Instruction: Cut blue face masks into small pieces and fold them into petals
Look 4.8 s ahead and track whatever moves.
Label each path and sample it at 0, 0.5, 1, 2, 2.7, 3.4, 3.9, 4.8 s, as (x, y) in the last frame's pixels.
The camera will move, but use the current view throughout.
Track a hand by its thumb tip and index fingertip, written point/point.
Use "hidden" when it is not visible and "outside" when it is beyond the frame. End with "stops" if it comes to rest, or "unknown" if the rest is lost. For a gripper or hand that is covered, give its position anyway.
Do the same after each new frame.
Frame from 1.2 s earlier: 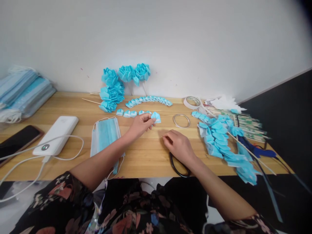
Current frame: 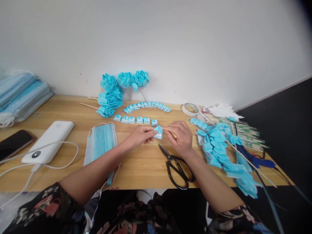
right hand: (166, 130)/(162, 130) (165, 131)/(160, 131) (163, 131)/(158, 131) (164, 130)/(159, 122) (162, 131)/(161, 132) (161, 133)/(156, 132) (160, 134)/(156, 133) (166, 127)/(164, 129)

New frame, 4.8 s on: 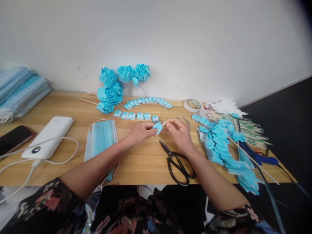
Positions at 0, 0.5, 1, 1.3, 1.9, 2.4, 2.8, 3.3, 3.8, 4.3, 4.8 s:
right hand: (167, 123)/(165, 125) (166, 126)/(162, 126) (165, 126)/(161, 127) (167, 125)/(163, 125) (165, 126)/(162, 127) (163, 128)/(159, 126) (168, 123)/(163, 117) (162, 130)/(159, 118) (162, 129)/(159, 119) (163, 127)/(160, 118) (166, 123)/(162, 116)

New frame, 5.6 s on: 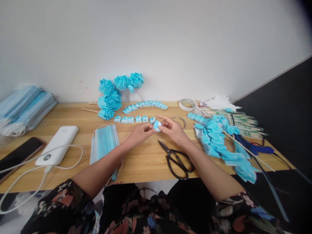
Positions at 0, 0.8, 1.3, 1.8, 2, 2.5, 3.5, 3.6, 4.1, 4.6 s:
folded blue mask petal: (157, 126) (155, 127) (156, 130) (156, 129) (156, 128) (157, 128) (155, 134) stops
black scissors: (175, 159) (175, 159) (175, 159) (175, 159) (175, 159) (175, 159) (184, 151) (185, 149) stops
left hand: (155, 130)/(151, 133) (155, 128)/(151, 132) (156, 129)/(150, 134) (154, 127)/(150, 132) (154, 127)/(150, 133) (154, 127)/(148, 134) (152, 154)/(152, 155) (146, 162)/(148, 159) (115, 158)/(118, 149) (112, 159)/(116, 150)
right hand: (159, 127)/(156, 116) (157, 130)/(153, 120) (158, 127)/(154, 120) (161, 123)/(157, 118) (164, 120)/(160, 116) (173, 117)/(169, 114) (187, 155)/(183, 149) (188, 153)/(184, 147) (163, 146)/(158, 142) (168, 131)/(164, 127)

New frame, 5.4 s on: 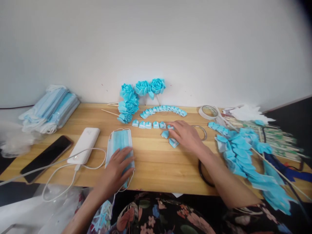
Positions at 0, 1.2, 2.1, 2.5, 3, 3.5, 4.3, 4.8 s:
folded blue mask petal: (136, 123) hidden (147, 151) (146, 152) (159, 142) (155, 130) (155, 131) (153, 134)
folded blue mask petal: (142, 125) hidden (154, 158) (151, 163) stops
folded blue mask petal: (170, 127) hidden hidden hidden (176, 157) stops
plain blue pointed mask petal: (165, 135) hidden (168, 163) (169, 168) stops
left hand: (131, 167)/(135, 158) (150, 170)/(158, 160) (146, 151)/(149, 149) (148, 151)/(146, 150) (160, 140)/(161, 129) (154, 133)/(148, 139) (156, 134)/(149, 140) (155, 135)/(150, 138)
right hand: (170, 130)/(167, 125) (170, 162)/(163, 154) (168, 160)/(162, 151) (170, 161)/(163, 154) (163, 139)/(158, 130) (160, 128)/(155, 123) (159, 132)/(156, 124) (159, 132)/(158, 124)

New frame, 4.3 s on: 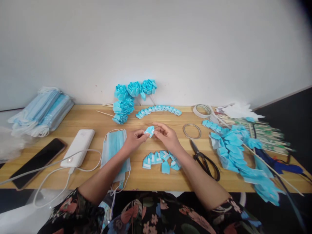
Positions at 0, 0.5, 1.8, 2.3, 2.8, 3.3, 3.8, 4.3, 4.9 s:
left hand: (151, 134)/(144, 140) (150, 135)/(146, 138) (149, 135)/(148, 137) (148, 134)/(145, 137) (148, 134)/(145, 136) (146, 132)/(143, 135) (148, 133)/(143, 137) (150, 135)/(144, 140) (145, 130)/(141, 135)
right hand: (154, 132)/(151, 124) (154, 132)/(153, 124) (152, 135)/(149, 136) (175, 119)/(171, 116) (164, 110)/(161, 109) (152, 124)/(146, 121) (148, 132)/(145, 125) (149, 130)/(146, 126) (151, 130)/(148, 130)

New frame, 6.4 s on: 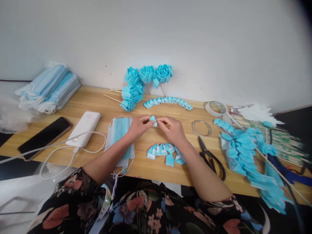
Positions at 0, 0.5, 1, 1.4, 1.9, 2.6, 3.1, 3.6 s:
right hand: (158, 122)/(155, 123) (158, 122)/(157, 113) (158, 123)/(154, 116) (159, 125)/(154, 116) (158, 124)/(154, 116) (161, 120)/(159, 121) (157, 123)/(154, 122) (158, 122)/(155, 124)

